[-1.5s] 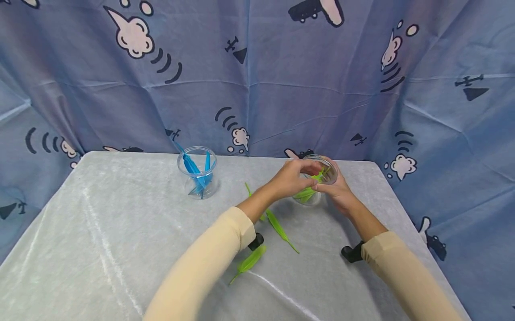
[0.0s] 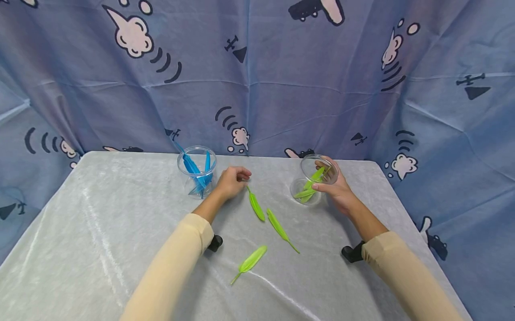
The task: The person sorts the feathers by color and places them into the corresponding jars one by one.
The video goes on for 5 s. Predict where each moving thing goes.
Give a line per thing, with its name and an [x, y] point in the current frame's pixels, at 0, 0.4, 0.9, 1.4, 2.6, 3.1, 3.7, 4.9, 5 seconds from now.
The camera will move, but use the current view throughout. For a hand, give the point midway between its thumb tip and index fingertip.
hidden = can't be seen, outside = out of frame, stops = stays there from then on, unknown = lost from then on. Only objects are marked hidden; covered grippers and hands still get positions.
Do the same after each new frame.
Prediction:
green feather: [256, 204] [255, 203] [259, 202] [264, 195] [282, 164] [300, 157] [315, 166] [318, 174] [318, 174]
left hand: [257, 179] [259, 187] [259, 189] [260, 190] [275, 150] [291, 143] [310, 154] [326, 167] [327, 168]

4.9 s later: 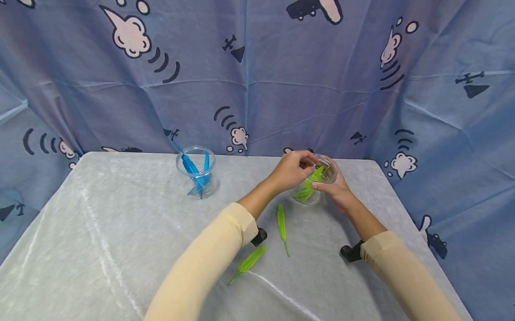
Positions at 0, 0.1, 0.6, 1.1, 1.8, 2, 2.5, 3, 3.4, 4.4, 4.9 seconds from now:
green feather: [250, 260] [250, 260] [250, 260] [250, 260] [250, 260] [250, 260] [250, 260] [249, 262] [252, 254] [273, 194] [281, 179]
left hand: [325, 166] [326, 167] [326, 168] [309, 184] [281, 231] [278, 236] [278, 246] [277, 244] [279, 232] [288, 176] [297, 158]

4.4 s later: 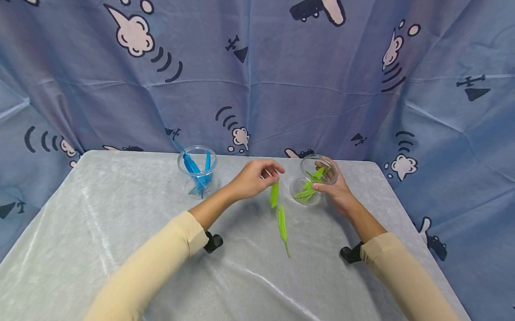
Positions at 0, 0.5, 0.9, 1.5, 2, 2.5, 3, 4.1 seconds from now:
green feather: [274, 194] [282, 180] [297, 166] [307, 152] [309, 166] [310, 176] [304, 177] [304, 177]
left hand: [290, 177] [299, 159] [310, 150] [318, 137] [320, 153] [321, 163] [320, 165] [294, 203]

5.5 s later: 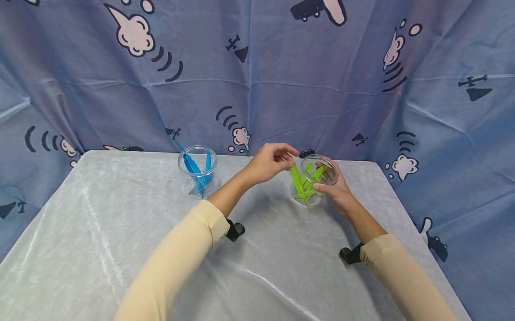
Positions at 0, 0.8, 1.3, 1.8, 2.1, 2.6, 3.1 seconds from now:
green feather: [299, 185] [308, 154] [307, 154] [314, 170] [316, 174] [317, 180] [315, 184]
left hand: [304, 160] [306, 137] [306, 137] [316, 153] [322, 162] [328, 173] [328, 174]

